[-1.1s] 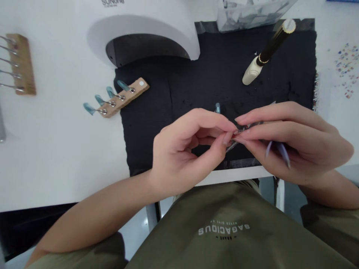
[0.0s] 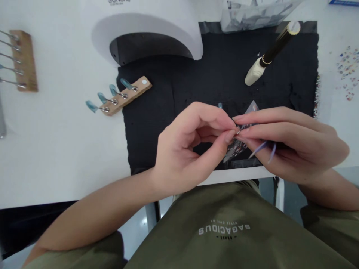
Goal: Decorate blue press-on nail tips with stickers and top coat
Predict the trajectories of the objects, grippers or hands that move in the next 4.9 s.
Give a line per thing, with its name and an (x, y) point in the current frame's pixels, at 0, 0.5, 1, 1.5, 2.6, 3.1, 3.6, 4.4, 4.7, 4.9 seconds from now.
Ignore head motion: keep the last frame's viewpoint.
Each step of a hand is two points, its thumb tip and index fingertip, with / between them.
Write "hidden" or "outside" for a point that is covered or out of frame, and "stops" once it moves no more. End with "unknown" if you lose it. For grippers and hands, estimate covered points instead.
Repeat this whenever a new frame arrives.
clear nail sticker sheet: (240, 142) (241, 140) (247, 135) (245, 137) (243, 137) (241, 137) (241, 137) (244, 140) (250, 141) (272, 159)
purple tweezers: (268, 147) (270, 151) (291, 124) (272, 128) (270, 127) (270, 128) (270, 127) (272, 132) (298, 120) (333, 113)
small white nail sticker: hidden hidden hidden hidden hidden hidden hidden hidden (259, 125) (280, 113)
left hand: (235, 137)/(237, 132) (239, 144)/(235, 136) (242, 142)/(230, 132) (246, 150)/(229, 130) (240, 139)/(228, 130) (239, 136)/(226, 130) (235, 136)/(226, 131) (242, 134)/(224, 128) (234, 139)/(237, 141) (242, 158)/(274, 168)
right hand: (244, 135)/(238, 143) (241, 136)/(239, 146) (285, 128)/(261, 104) (276, 133)/(266, 125) (270, 140)/(267, 127) (274, 146)/(271, 125) (277, 146)/(268, 124) (276, 149)/(274, 134) (317, 113)/(346, 107) (326, 109)/(355, 102)

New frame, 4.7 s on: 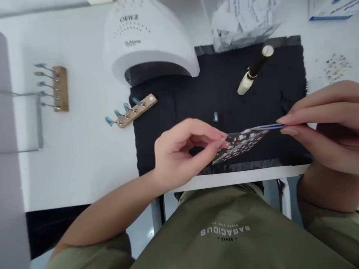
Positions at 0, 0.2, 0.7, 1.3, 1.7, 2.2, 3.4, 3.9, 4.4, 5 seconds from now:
clear nail sticker sheet: (240, 145) (263, 161) (287, 148) (317, 159) (287, 134) (256, 141) stops
purple tweezers: (278, 126) (301, 120) outside hidden hidden (303, 100) (272, 112) (237, 121) (234, 124) (233, 125)
blue press-on nail tip on a metal holder: (215, 117) (215, 117) (215, 117) (215, 117) (215, 117) (215, 117) (209, 115) (207, 118) (208, 119) (209, 121)
small white nail sticker: (247, 131) (259, 121) (332, 86) (305, 84) (292, 83) (277, 82) (247, 102) (215, 114) (212, 121) (211, 121)
left hand: (224, 144)/(224, 145) (233, 161)/(257, 167) (257, 163)/(290, 134) (298, 182)/(314, 149) (270, 167)/(276, 119) (215, 134)/(221, 125) (210, 121)/(208, 119) (205, 120)/(209, 118) (203, 119)/(209, 117) (203, 120)/(212, 118)
right hand: (292, 119)/(314, 114) (297, 116)/(314, 111) (341, 107)/outside unknown

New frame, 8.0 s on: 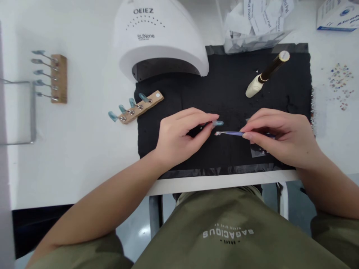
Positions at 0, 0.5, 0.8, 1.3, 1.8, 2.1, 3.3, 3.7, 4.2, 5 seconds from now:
small white nail sticker: (218, 134) (220, 129) stops
left hand: (212, 121)/(219, 120) (212, 123)/(221, 123) (212, 124)/(221, 123) (212, 125)/(223, 124) (213, 125)/(223, 125) (213, 125)/(223, 124) (213, 124)/(222, 123) (214, 125)/(223, 125) (214, 126)/(222, 125) (214, 126)/(224, 127)
right hand: (242, 133)/(241, 138) (243, 132)/(243, 135) (243, 131)/(243, 135) (242, 131)/(243, 135) (243, 132)/(242, 134) (245, 133)/(241, 131) (247, 133)/(238, 135) stops

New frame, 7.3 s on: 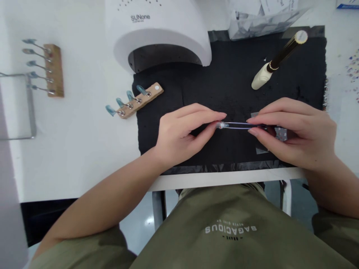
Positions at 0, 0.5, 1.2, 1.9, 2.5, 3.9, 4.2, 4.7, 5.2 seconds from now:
purple tweezers: (250, 126) (253, 124) (249, 127) (257, 123) (288, 146) (266, 138) (265, 138) (269, 140) (265, 157)
blue press-on nail tip on a metal holder: (223, 125) (223, 124) (223, 125) (223, 123) (235, 137) (234, 135) (234, 135) (235, 135) (231, 134)
small white nail sticker: (222, 125) (223, 124) (222, 125) (222, 123) (234, 137) (234, 135) stops
left hand: (215, 120)/(226, 120) (215, 120)/(226, 119) (215, 120)/(226, 119) (215, 119)/(227, 118) (227, 132)/(237, 134) (228, 135)/(239, 140) (228, 136)/(238, 140) (228, 135)/(236, 136) (227, 133)/(238, 137)
right hand: (250, 129)/(244, 129) (253, 128)/(249, 126) (249, 130)/(242, 129) (253, 127)/(252, 126) (240, 139)/(238, 142) (241, 136)/(233, 137) (236, 138)/(233, 137) (240, 138)/(236, 137) (242, 145)/(234, 141)

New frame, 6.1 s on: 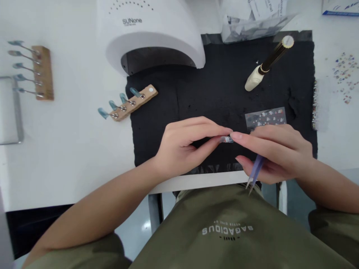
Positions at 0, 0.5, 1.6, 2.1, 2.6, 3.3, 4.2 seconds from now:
purple tweezers: (257, 167) (250, 164) (257, 162) (270, 162) (334, 148) (312, 122) (255, 153)
blue press-on nail tip on a metal holder: (227, 140) (224, 142) (227, 140) (229, 139) (226, 132) (224, 120) (226, 127)
small white nail sticker: (227, 140) hidden (227, 140) (230, 139) (226, 132) (223, 118) (226, 127)
left hand: (219, 134)/(235, 139) (220, 136)/(235, 140) (222, 135)/(232, 137) (223, 135)/(233, 137) (220, 131)/(227, 132) (217, 123)/(224, 122) (220, 130)/(229, 129)
right hand: (238, 153)/(228, 142) (232, 151)/(225, 143) (234, 145)/(228, 145) (237, 142)/(232, 143) (257, 129)/(267, 130) (270, 126)/(264, 117) (243, 141)/(229, 137)

